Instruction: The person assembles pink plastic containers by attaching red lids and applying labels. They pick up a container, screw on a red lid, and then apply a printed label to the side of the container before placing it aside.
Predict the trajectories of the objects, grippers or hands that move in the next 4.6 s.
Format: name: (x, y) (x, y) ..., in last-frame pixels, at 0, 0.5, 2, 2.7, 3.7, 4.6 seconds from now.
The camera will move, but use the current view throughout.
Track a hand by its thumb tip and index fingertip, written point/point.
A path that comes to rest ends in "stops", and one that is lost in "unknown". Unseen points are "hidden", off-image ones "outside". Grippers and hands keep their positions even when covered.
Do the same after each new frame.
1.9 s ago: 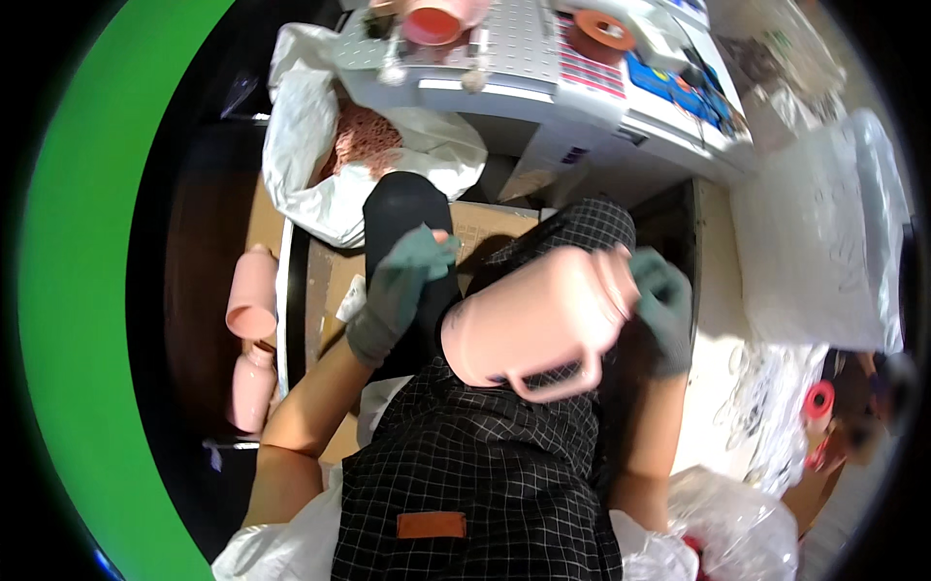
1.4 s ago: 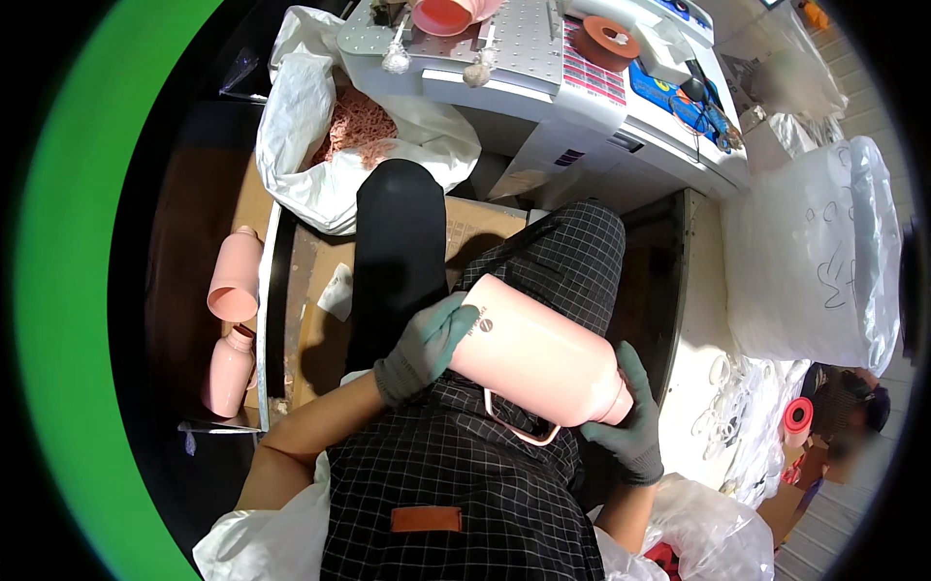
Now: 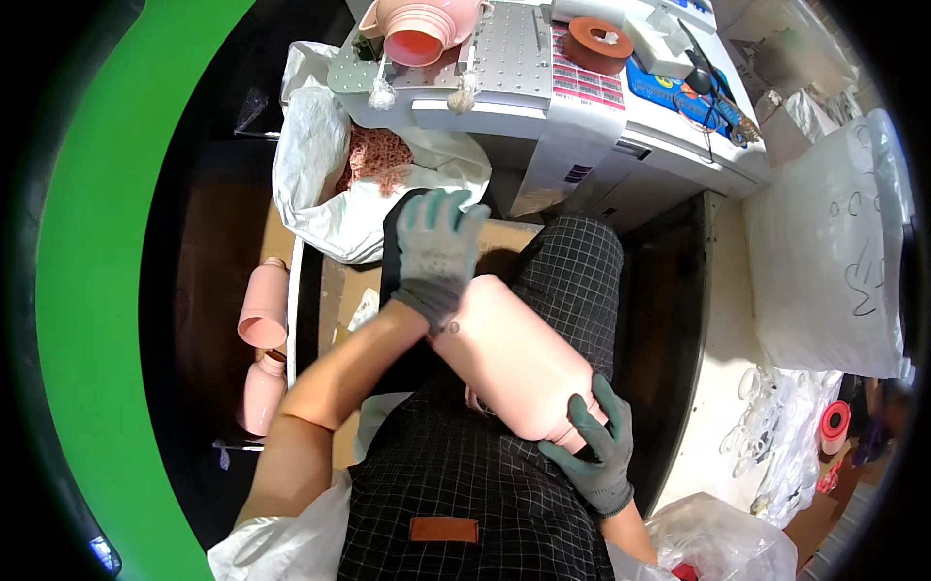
pink plastic container with handle: (516, 359) (531, 350) (552, 347) (526, 371) (519, 372) (629, 374)
red round lid: hidden hidden (726, 536) (656, 337) (588, 352) (687, 408)
left hand: (479, 238)/(490, 210) (428, 230)/(410, 194) (475, 338)/(515, 275) (470, 392)/(515, 319) (499, 395)/(509, 325) (564, 409)/(607, 394)
right hand: (545, 442)/(572, 399) (554, 439)/(600, 392) (709, 531)/(747, 532) (652, 345)/(657, 324) (586, 381)/(606, 332) (666, 379)/(677, 350)

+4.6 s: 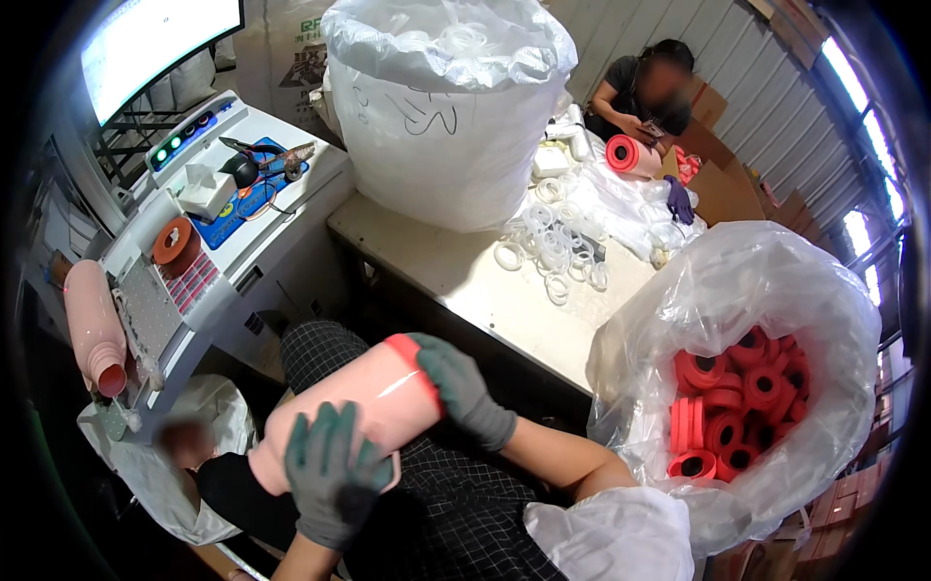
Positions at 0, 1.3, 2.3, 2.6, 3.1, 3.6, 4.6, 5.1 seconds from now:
pink plastic container with handle: (354, 411) hidden (583, 174) stops
red round lid: (416, 372) hidden (550, 192) stops
pink plastic container with handle: hidden outside (303, 521) (301, 514) (295, 532) (330, 537) (305, 486) (305, 471)
white translucent sealing ring: hidden hidden hidden hidden hidden hidden (531, 269) (321, 440)
left hand: (381, 464)/(363, 435) outside (361, 521)/(293, 500) (392, 497)/(335, 445) (333, 536)/(277, 496) (368, 556)/(328, 519) (314, 504)/(272, 445) (337, 488)/(301, 458)
right hand: (416, 362)/(407, 335) (385, 268)/(367, 252) (357, 526)/(326, 485) (394, 513)/(380, 499) (441, 414)/(435, 404) (265, 442)/(243, 407) (526, 275)/(530, 268) (317, 411)/(298, 406)

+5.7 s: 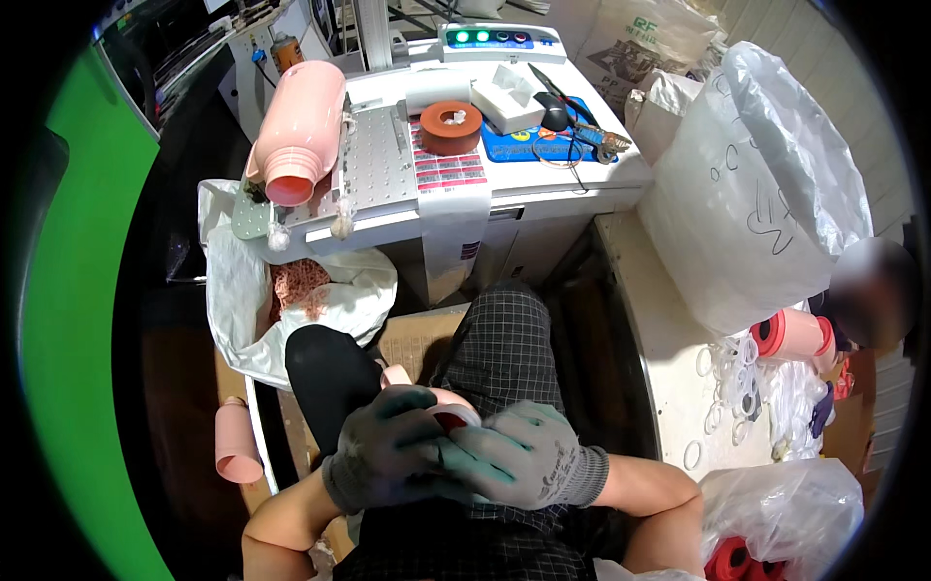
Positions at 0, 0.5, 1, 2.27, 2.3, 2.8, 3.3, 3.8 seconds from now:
pink plastic container with handle: (433, 421) (432, 427) (433, 442) (469, 408) stops
left hand: (456, 479)/(452, 451) (446, 466)/(432, 440) (437, 425)/(444, 404) (447, 296)/(443, 272) (448, 293)/(439, 267) (484, 283)/(475, 271) (480, 278)/(473, 268) (476, 276)/(470, 266)
right hand: (457, 478)/(439, 448) (458, 487)/(450, 457) (441, 474)/(455, 457) (507, 293)/(494, 274) (502, 294)/(485, 280) (495, 296)/(483, 278) stops

